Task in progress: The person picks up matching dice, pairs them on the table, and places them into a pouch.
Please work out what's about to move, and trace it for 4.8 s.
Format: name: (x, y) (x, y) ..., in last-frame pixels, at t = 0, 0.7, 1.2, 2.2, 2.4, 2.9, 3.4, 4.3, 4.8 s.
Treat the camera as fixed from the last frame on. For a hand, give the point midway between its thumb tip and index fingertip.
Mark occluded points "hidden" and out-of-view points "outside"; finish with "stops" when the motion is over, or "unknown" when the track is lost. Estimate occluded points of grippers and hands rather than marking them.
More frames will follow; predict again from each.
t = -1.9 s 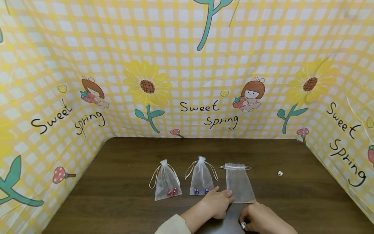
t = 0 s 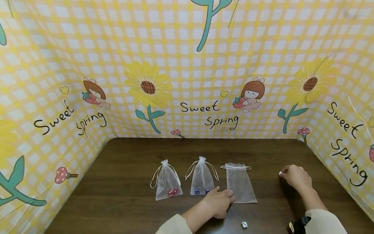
white die: (280, 174) (265, 185) (255, 204) (251, 223) stops
sheer white drawstring pouch: (240, 184) (240, 184) (240, 184) (240, 184) (240, 184) (239, 185) (239, 186) (245, 187) (250, 191)
right hand: (272, 173) (257, 185) (248, 204) (245, 225) (245, 223) (245, 220) (244, 217) unknown

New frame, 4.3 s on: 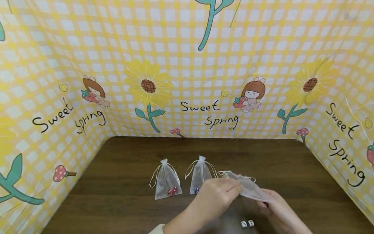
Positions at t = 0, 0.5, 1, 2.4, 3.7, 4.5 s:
white die: (251, 223) (251, 223) (251, 223) (251, 223) (251, 223) (256, 203)
sheer white drawstring pouch: (245, 187) (249, 191) (244, 187) (232, 195) (227, 189) (227, 191)
left hand: (232, 187) (231, 202) (222, 192) (214, 185) (209, 181) (210, 183)

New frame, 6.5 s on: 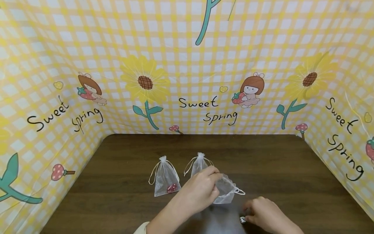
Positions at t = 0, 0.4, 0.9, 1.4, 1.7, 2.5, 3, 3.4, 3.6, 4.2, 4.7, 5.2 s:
white die: (243, 220) (243, 221) (249, 202) (246, 178) (239, 178) (226, 188) (225, 189) (220, 195) (217, 199) (210, 208) (230, 199) (231, 201)
white die: hidden hidden hidden hidden hidden hidden hidden hidden hidden (214, 209) (234, 201) (236, 201)
sheer white drawstring pouch: (224, 191) (224, 191) (223, 192) (226, 194) (226, 194) (225, 195) (224, 195) (221, 202) (221, 201) (220, 198) (227, 192) (227, 191)
right hand: (237, 215) (236, 220) (241, 201) (239, 179) (234, 179) (221, 188) (220, 189) (225, 180) (230, 185) (229, 199) (240, 186) (244, 183)

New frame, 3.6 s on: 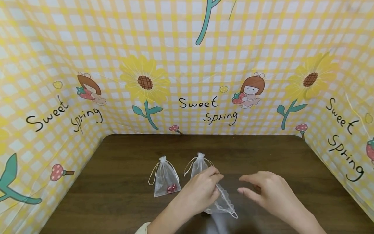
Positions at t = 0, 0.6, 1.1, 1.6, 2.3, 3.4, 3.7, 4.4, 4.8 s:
white die: (218, 199) (210, 209) (230, 200) (231, 201) stops
white die: hidden (214, 210) (235, 202) (236, 202) stops
sheer white drawstring pouch: (221, 202) (221, 198) (227, 192) (228, 192) (230, 191) stops
left hand: (211, 180) (210, 179) (210, 179) (205, 179) (203, 177) (202, 175) stops
right hand: (230, 185) (229, 200) (240, 187) (244, 184) (252, 181) (257, 181) (258, 181) (262, 179) (264, 178)

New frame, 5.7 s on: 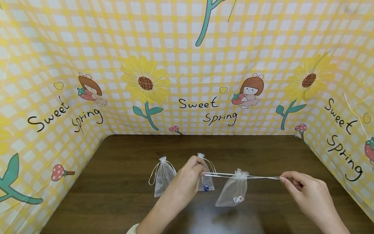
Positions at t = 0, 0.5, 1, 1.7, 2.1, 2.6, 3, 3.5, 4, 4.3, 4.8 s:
white die: (236, 200) (237, 199) (236, 197) (240, 195) (242, 196) (244, 194) (242, 190) (239, 190) (239, 189) (239, 189) (237, 186)
white die: (240, 198) (241, 198) (240, 195) (244, 193) (245, 194) (247, 192) (245, 188) stops
sheer white drawstring pouch: (234, 190) (234, 190) (235, 189) (239, 190) (241, 190) (242, 188) (240, 184) (236, 181) (234, 180) (234, 179) (235, 174)
left hand: (199, 172) (197, 171) (197, 169) (198, 170) (200, 170) (202, 165) (203, 162) (204, 157) (209, 153) (209, 152) (209, 155)
right hand: (272, 177) (274, 177) (276, 178) (281, 177) (280, 175) (279, 175) (277, 176) (264, 173) (256, 170) stops

